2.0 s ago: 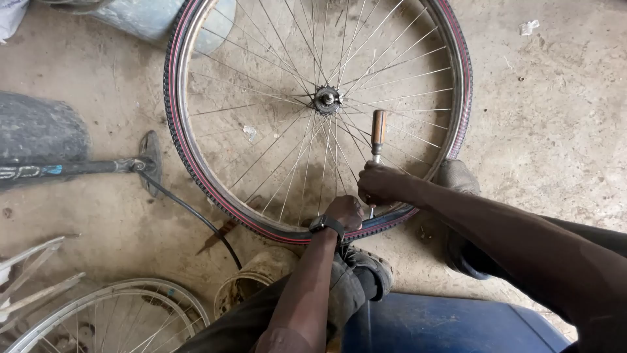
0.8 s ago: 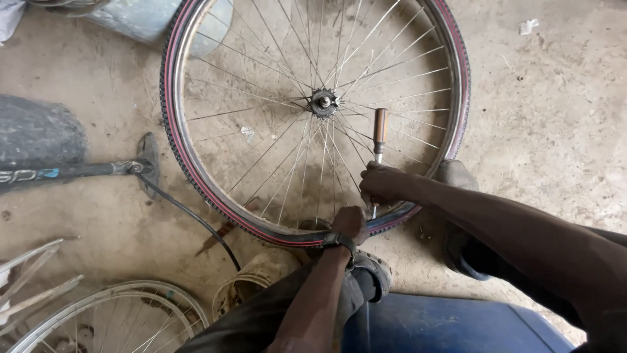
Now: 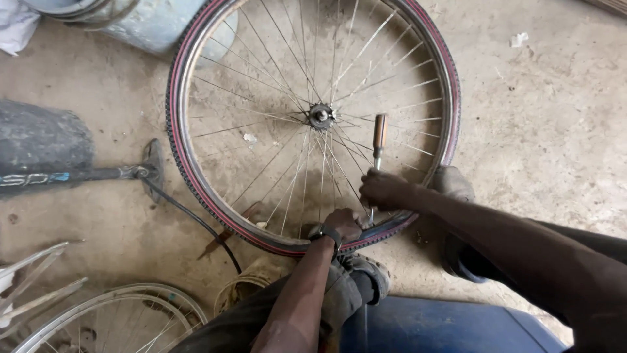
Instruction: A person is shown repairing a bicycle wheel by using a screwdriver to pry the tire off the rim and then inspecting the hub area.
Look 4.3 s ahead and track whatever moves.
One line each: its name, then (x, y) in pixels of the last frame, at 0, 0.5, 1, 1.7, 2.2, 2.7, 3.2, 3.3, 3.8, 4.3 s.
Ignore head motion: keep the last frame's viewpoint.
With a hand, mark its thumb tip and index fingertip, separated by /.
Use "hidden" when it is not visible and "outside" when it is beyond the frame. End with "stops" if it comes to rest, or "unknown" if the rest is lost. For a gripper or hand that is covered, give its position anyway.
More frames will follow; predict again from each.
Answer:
bicycle wheel with red-striped tire: (319, 117) (313, 122) (313, 122) (315, 121) (321, 114) (363, 54) (354, 67) (354, 68) stops
wooden-handled screwdriver: (377, 165) (397, 142) (437, 112) (429, 194) (429, 209) (426, 187) (418, 165) (411, 162) (393, 196) (445, 128)
left hand: (355, 232)/(359, 231) (353, 205)/(355, 184) (331, 165)/(291, 159) (299, 169)/(294, 176) (318, 141)/(311, 152) (337, 106)/(331, 88) (341, 206)/(327, 196) (361, 215)/(356, 205) (389, 247)/(390, 235) (368, 246)/(357, 232)
right hand: (372, 206)/(368, 199) (370, 184)/(371, 182) (378, 147)/(376, 141) (382, 194)/(383, 175) (395, 208)/(394, 181) (381, 182)/(396, 163) (368, 146)/(377, 153) (354, 144)/(361, 152) (330, 207)/(363, 201) (425, 149)/(431, 133)

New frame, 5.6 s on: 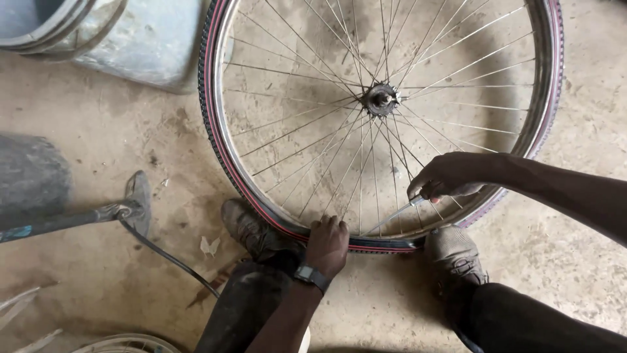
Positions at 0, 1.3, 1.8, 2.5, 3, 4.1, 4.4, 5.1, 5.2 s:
wooden-handled screwdriver: (419, 199) (390, 188) (370, 185) (384, 172) (386, 175) (382, 187) (407, 166) (406, 180) (407, 181)
left hand: (338, 244)/(338, 235) (336, 240)/(339, 241) (337, 244)/(339, 244) (337, 241)/(344, 218) (337, 244)/(340, 236) (340, 243)/(341, 235) (337, 248)/(343, 237) (376, 250)/(377, 243) (377, 250)/(378, 244)
right hand: (432, 202)/(408, 196) (412, 162)/(402, 145) (369, 152)/(373, 134) (394, 133)/(401, 120) (399, 133)/(403, 122) (387, 151)/(392, 142) (421, 123)/(423, 105) (408, 146)/(411, 129) (409, 152)/(410, 131)

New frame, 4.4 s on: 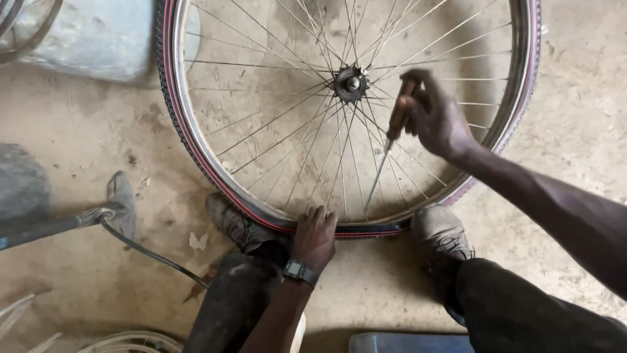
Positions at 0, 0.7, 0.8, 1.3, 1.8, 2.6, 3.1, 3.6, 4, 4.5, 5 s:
wooden-handled screwdriver: (389, 144) (391, 159) (391, 159) (391, 185) (404, 245) (383, 272) (382, 288) (381, 298) (433, 287) (458, 212) (447, 199)
left hand: (327, 231)/(332, 220) (367, 230)/(367, 224) (368, 231)/(368, 224) (371, 221)/(369, 222) (366, 230)/(370, 231) (359, 156)/(331, 115) (359, 157)/(342, 122) (369, 227)/(346, 196) (373, 244)/(345, 204) (372, 247)/(345, 203) (349, 249)/(334, 219)
right hand: (400, 99)/(402, 79) (391, 123)/(393, 105) (392, 129)/(392, 107) (381, 172)/(387, 143) (422, 257)/(400, 244) (392, 327)/(398, 323) unknown

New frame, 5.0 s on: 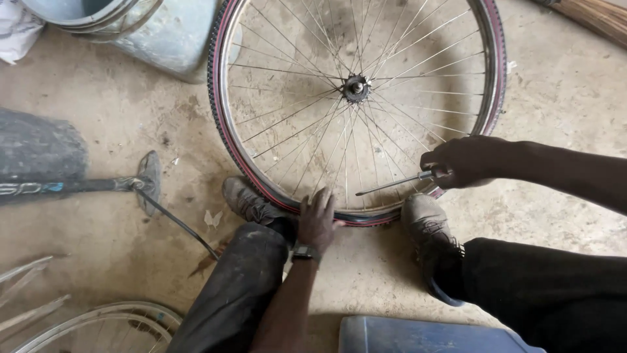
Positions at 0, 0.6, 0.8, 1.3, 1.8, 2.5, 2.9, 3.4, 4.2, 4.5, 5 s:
wooden-handled screwdriver: (425, 175) (385, 171) (384, 166) (381, 158) (378, 187) (362, 258) (372, 267) (391, 264) (377, 179) (372, 169) (360, 165)
left hand: (344, 226)/(333, 197) (319, 207)/(316, 202) (318, 204)/(315, 203) (320, 201)/(318, 204) (318, 202)/(319, 202) (317, 207)/(322, 202) (337, 223)/(325, 198) (341, 224)/(325, 202) (288, 187)/(260, 166) (297, 193)/(262, 162) (300, 198)/(261, 159)
right hand: (438, 181)/(427, 169) (393, 171)/(382, 172) (393, 168)/(380, 170) (387, 160)/(377, 166) (384, 190)/(371, 189) (359, 269)/(360, 241) (377, 281)/(370, 265) (394, 275)/(388, 270) (374, 184)/(371, 184) (367, 176)/(365, 179) (366, 174)/(364, 179)

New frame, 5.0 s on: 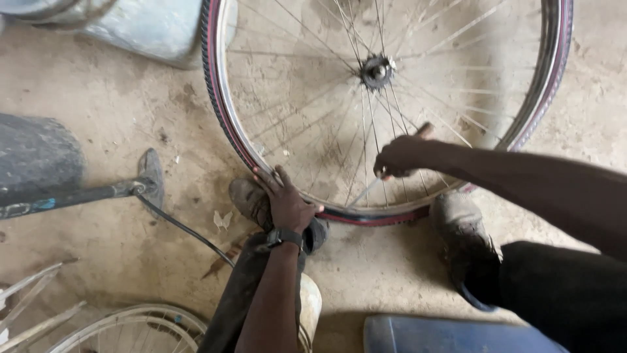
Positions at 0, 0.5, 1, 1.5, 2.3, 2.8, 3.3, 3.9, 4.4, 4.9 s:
bicycle wheel with red-striped tire: (376, 73) (375, 76) (378, 74) (378, 76) (385, 70) (389, 59) (384, 68) (387, 62) (399, 67) (387, 59)
wooden-handled screwdriver: (387, 170) (378, 226) (370, 279) (387, 232) (348, 205) (344, 200) (374, 216) (405, 309) stops
left hand: (318, 206)/(272, 165) (322, 209)/(273, 167) (331, 213)/(276, 168) (314, 214)/(274, 168) (309, 214)/(304, 216) (300, 199)/(314, 206) (329, 197)/(305, 201) (309, 200)/(305, 208) (359, 213)/(351, 216) (339, 214)/(331, 224)
right hand: (392, 177)/(389, 181) (383, 231)/(389, 234) (369, 285)/(364, 248) (375, 230)/(378, 229) (337, 219)/(340, 211) (335, 225)/(338, 207) (362, 220)/(363, 209) (384, 258)/(383, 223) (394, 244)/(379, 218) (471, 126)/(491, 108)

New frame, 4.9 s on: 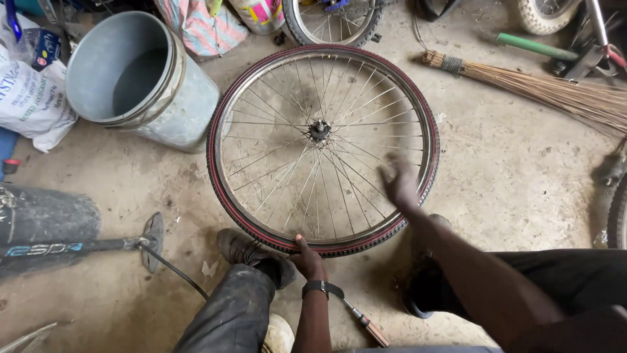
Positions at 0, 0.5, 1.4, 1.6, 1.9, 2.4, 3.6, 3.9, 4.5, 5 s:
bicycle wheel with red-striped tire: (319, 134) (317, 130) (291, 97) (295, 108) (341, 174) (373, 144) (365, 124) (359, 129) (335, 174) (329, 170)
left hand: (296, 237)/(295, 252) (298, 237)/(312, 245) (385, 211)/(369, 182) (451, 239)/(398, 183) (469, 51)/(395, 51) (319, 160)/(327, 165) (316, 144)/(313, 136) (311, 133)/(314, 134) (307, 203)/(305, 210) (298, 230)/(294, 207)
right hand: (378, 171)/(388, 159) (427, 136)/(438, 143) (392, 137)/(416, 68) (411, 123)/(418, 24) (579, 178)/(465, 135) (484, 214)/(487, 170) (575, 146)/(572, 81) (545, 40)/outside outside outside

